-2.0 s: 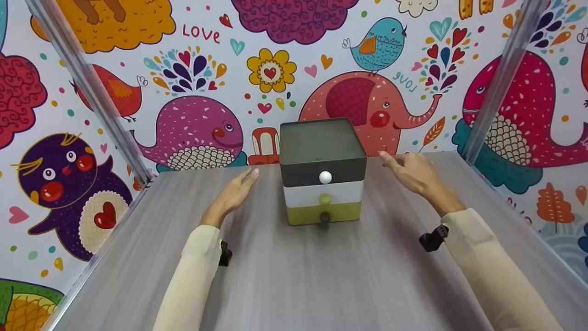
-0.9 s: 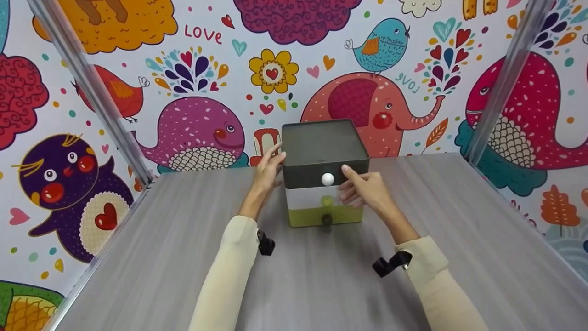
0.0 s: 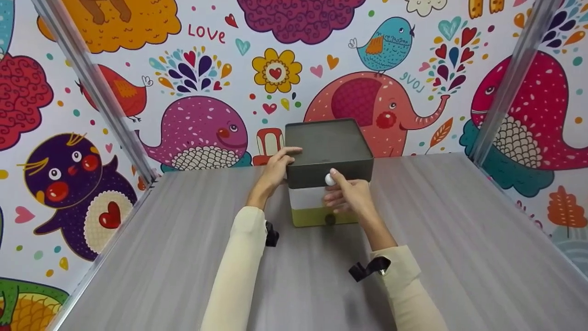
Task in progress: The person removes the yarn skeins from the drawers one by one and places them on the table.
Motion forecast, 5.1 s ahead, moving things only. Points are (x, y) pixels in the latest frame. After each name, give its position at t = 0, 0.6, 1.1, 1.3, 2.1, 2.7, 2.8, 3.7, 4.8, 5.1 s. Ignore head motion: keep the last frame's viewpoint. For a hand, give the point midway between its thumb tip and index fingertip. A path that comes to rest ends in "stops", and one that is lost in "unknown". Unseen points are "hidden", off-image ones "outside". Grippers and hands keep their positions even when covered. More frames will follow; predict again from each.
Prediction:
dark gray drawer with white knob: (329, 175) (329, 175) (329, 178) (330, 179) (331, 182) (332, 187) (332, 188) (337, 197) (339, 203) (338, 203)
right hand: (329, 185) (329, 183) (329, 187) (330, 189) (333, 196) (333, 205) (332, 207) (339, 228) (340, 241) (347, 238)

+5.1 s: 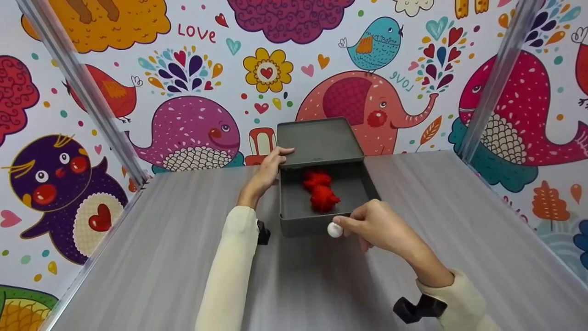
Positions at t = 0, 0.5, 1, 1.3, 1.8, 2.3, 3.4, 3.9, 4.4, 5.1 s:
red yarn skein: (323, 199) (323, 199) (321, 197) (322, 196) (324, 195) (333, 183) (388, 153) (385, 173) (388, 187) (386, 192)
right hand: (339, 235) (330, 197) (319, 197) (319, 200) (321, 199) (331, 187) (385, 157) (382, 177) (385, 193) (385, 196)

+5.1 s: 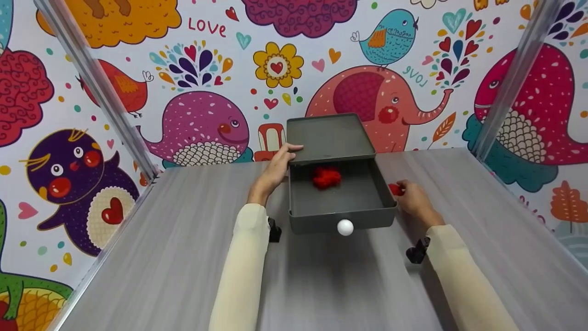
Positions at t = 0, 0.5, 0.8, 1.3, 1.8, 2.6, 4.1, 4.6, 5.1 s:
red yarn skein: (326, 178) (326, 178) (326, 178) (326, 178) (326, 178) (326, 178) (328, 187) (332, 177) (347, 154)
right hand: (396, 194) (393, 174) (392, 163) (387, 150) (362, 158) (335, 170) (330, 194) (333, 184) (344, 161)

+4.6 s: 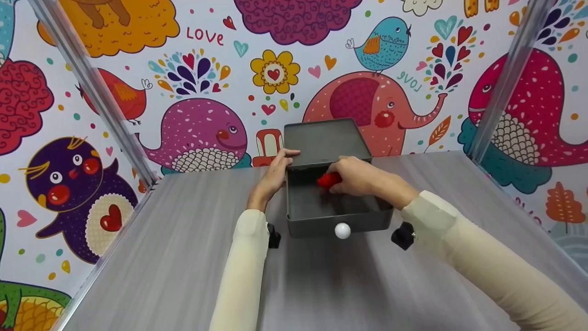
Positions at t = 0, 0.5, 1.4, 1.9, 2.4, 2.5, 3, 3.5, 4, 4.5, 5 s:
red yarn skein: (329, 181) (344, 158) (398, 151) (410, 163) (411, 174) (412, 179) (414, 189) (415, 195) stops
right hand: (330, 188) (340, 165) (394, 158) (408, 170) (410, 184) (410, 187) (414, 199) (418, 201) (415, 200) (412, 171) (409, 172)

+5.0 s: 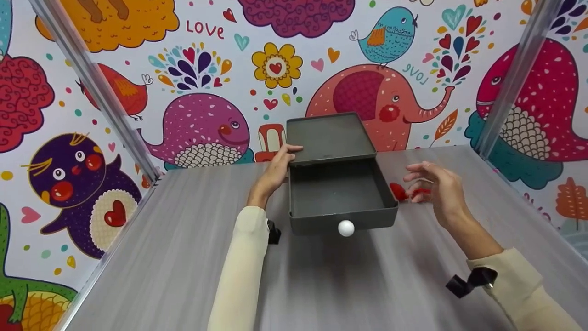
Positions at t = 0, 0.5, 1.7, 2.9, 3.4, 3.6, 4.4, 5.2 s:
dark gray drawer with white knob: (342, 198) (342, 198) (341, 198) (339, 192) (336, 188) (335, 186) (333, 178) (332, 173)
right hand: (414, 168) (399, 192) (342, 239) (336, 225) (333, 214) (332, 209) (331, 193) (329, 184)

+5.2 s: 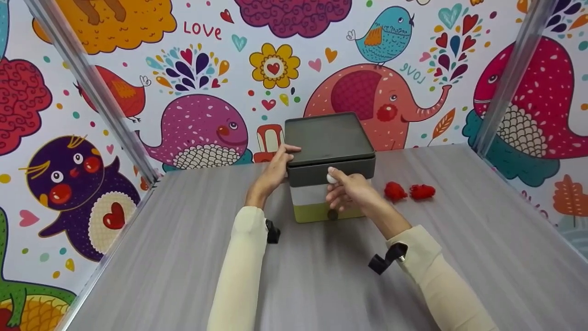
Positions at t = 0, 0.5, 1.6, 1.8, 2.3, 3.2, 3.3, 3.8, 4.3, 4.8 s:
right hand: (328, 184) (327, 181) (337, 196) (338, 200) (330, 199) (327, 202) (328, 204) (328, 208) (329, 216) (331, 225)

